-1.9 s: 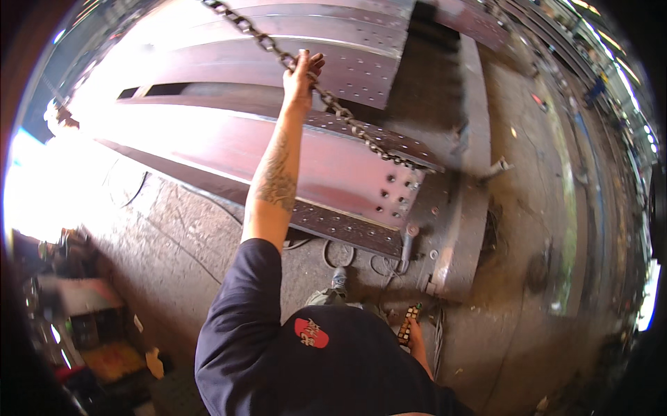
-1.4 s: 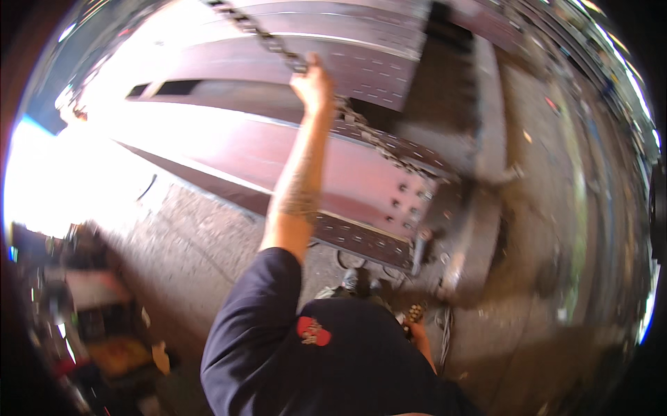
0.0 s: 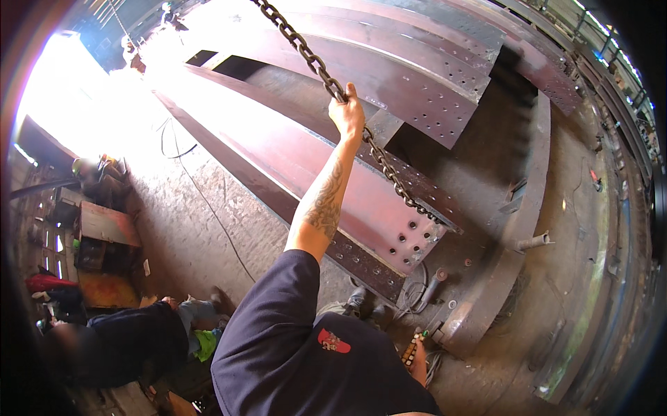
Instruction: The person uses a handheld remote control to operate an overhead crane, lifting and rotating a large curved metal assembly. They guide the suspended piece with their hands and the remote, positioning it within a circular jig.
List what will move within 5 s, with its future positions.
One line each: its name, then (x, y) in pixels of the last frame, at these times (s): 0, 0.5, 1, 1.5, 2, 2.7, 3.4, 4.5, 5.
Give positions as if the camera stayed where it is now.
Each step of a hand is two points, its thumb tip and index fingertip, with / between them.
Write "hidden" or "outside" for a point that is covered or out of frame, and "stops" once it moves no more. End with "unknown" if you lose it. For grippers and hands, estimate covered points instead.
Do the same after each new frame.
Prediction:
crane remote control: (412, 350) (412, 348) (402, 348) (422, 352) (396, 372) (376, 368) (371, 376) (431, 373) (468, 348)
lifting chain with hook: (344, 102) (341, 104) (351, 102) (356, 127) (361, 189) stops
reddish steel I-beam: (292, 161) (285, 160) (291, 155) (285, 155) (316, 149) stops
left hand: (350, 86)/(352, 103) (344, 84)/(347, 103) (347, 84)/(350, 105) (352, 90)/(339, 98) (334, 304)/(328, 296) (304, 297)/(298, 295) (305, 302)/(299, 301) (452, 288)/(447, 284) (449, 232)/(443, 234)
right hand: (416, 342)/(414, 344) (418, 333)/(411, 337) (409, 337)/(404, 341) (426, 338)/(428, 343) (388, 368)/(392, 371) (375, 360)/(384, 363) (371, 366)/(381, 370) (437, 364)/(440, 368) (471, 338)/(472, 343)

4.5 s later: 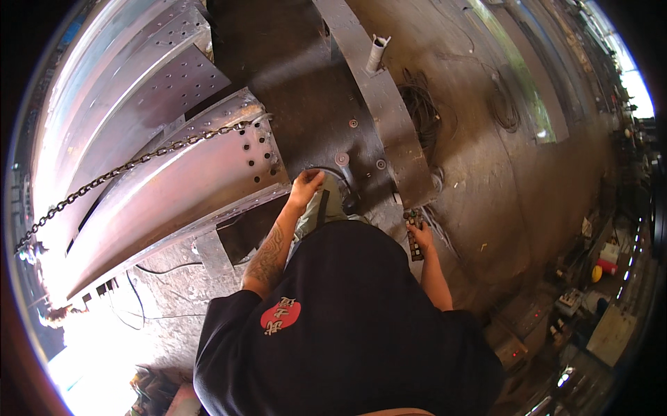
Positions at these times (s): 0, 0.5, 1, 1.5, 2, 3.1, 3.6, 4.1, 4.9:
crane remote control: (415, 235) (414, 187) (400, 102) (361, 34) (321, 4) (338, 5) (326, 10) (306, 15) (294, 7)
lifting chain with hook: (130, 166) (130, 166) (159, 172) (151, 168) (146, 161) (134, 166) (136, 163) (132, 118) (133, 82)
left hand: (322, 174)/(320, 173) (286, 133)/(285, 140) (274, 138)/(272, 148) (275, 134)/(270, 147) (274, 135)/(276, 146) (276, 132)/(279, 143) (290, 126)/(292, 139) (292, 106)/(300, 118) (235, 68)/(241, 79)
right hand: (408, 227)/(419, 222) (406, 178)/(415, 178) (390, 96)/(400, 97) (351, 34)/(363, 30) (310, 7)/(320, 4) (325, 10)/(329, 3) (317, 14)/(320, 8) (300, 19)/(304, 15) (285, 10)/(291, 9)

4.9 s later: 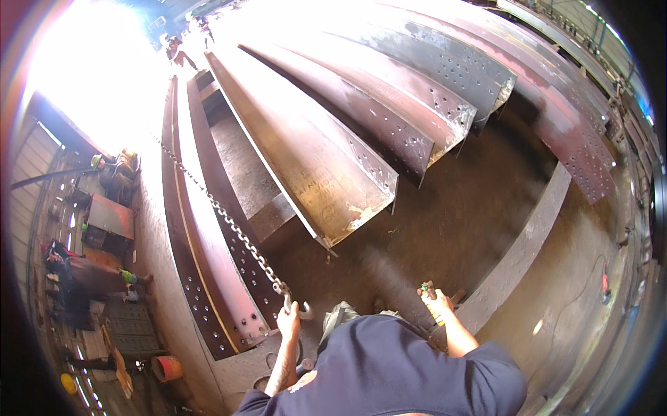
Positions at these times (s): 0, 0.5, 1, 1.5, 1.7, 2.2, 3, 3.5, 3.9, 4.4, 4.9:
crane remote control: (432, 303) (419, 289) (419, 276) (423, 274) (420, 270) (418, 271) (350, 223) (343, 229) (388, 246) (386, 249) (419, 266)
lifting chain with hook: (224, 215) (229, 181) (222, 161) (219, 166) (220, 159) (222, 147) (232, 166) (223, 160) (212, 158) (214, 157) (216, 167)
left hand: (294, 304)/(292, 309) (304, 278)/(299, 284) (284, 246)/(279, 252) (268, 235)/(266, 239) (272, 240)/(270, 245) (279, 243)/(277, 245) (282, 243)/(279, 249) (290, 256)/(284, 255) (292, 253)/(288, 253) (293, 255)/(286, 256) (302, 263)/(289, 261)
right hand: (422, 297)/(434, 295) (409, 282)/(421, 280) (409, 270)/(421, 270) (415, 267)/(426, 270) (409, 261)/(423, 265) (408, 266)/(420, 268) (361, 231)/(363, 219) (349, 237)/(348, 224) (380, 253)/(387, 246) (375, 254)/(384, 246) (406, 268)/(417, 263)

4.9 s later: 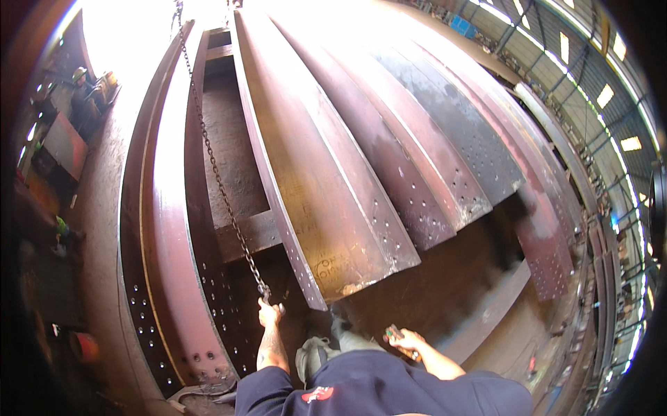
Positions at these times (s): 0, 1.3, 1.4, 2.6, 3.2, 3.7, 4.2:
crane remote control: (402, 342) (452, 316) (451, 315) (374, 309) (380, 316) stops
lifting chain with hook: (217, 175) (280, 238) (281, 239) (268, 188) stops
left hand: (275, 307)/(259, 299) (340, 316)/(346, 313) (336, 316)/(342, 313) (379, 311)/(378, 304) (358, 308)/(361, 301) (353, 304)/(359, 300) (356, 309)/(362, 304)
right hand: (391, 343)/(398, 337) (440, 314)/(445, 310) (440, 315)/(444, 310) (385, 313)/(373, 297) (393, 323)/(375, 302) (393, 324)/(372, 306) (386, 322)/(370, 309)

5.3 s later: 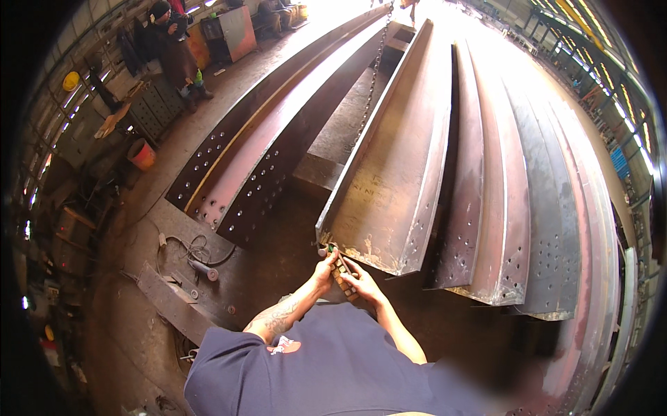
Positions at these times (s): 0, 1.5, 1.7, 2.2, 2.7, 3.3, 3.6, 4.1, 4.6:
crane remote control: (341, 272) (293, 266) (297, 266) (296, 266) (290, 258) (289, 260) (289, 261) (288, 265) (290, 267)
steel I-beam with yellowish marked web: (401, 146) (401, 146) (401, 146) (401, 146) (397, 168) (397, 173) (403, 175) (398, 170) (404, 173)
left hand: (334, 250)/(341, 255) (294, 242)/(301, 250) (300, 247)/(306, 252) (299, 252)/(305, 255) (292, 245)/(299, 247) (292, 246)/(298, 247) (293, 248)/(298, 251) (295, 249)/(299, 251) (297, 252)/(303, 253)
right hand: (342, 276)/(344, 259) (287, 270)/(301, 255) (291, 272)/(307, 257) (288, 269)/(310, 259) (282, 265)/(303, 254) stops

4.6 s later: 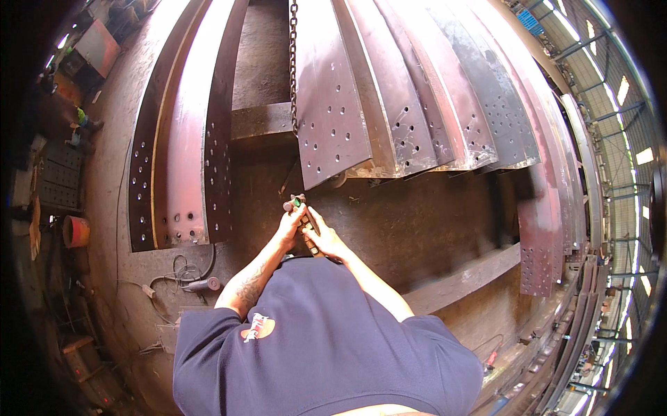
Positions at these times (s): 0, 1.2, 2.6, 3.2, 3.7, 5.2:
crane remote control: (306, 226) (297, 225) (297, 222) (291, 218) (293, 212) (414, 277)
steel I-beam with yellowish marked web: (349, 83) (354, 79) (354, 65) (353, 61) (366, 71) (405, 87)
left hand: (303, 207)/(306, 206) (294, 207)/(298, 207) (291, 206)/(295, 207) (280, 202)/(293, 207) (292, 200)/(303, 209) (394, 218)/(382, 222)
right hand: (304, 231)/(311, 207) (297, 229)/(305, 206) (299, 234)/(308, 210) (294, 232)/(302, 209) (291, 227)/(302, 205) (422, 273)/(423, 270)

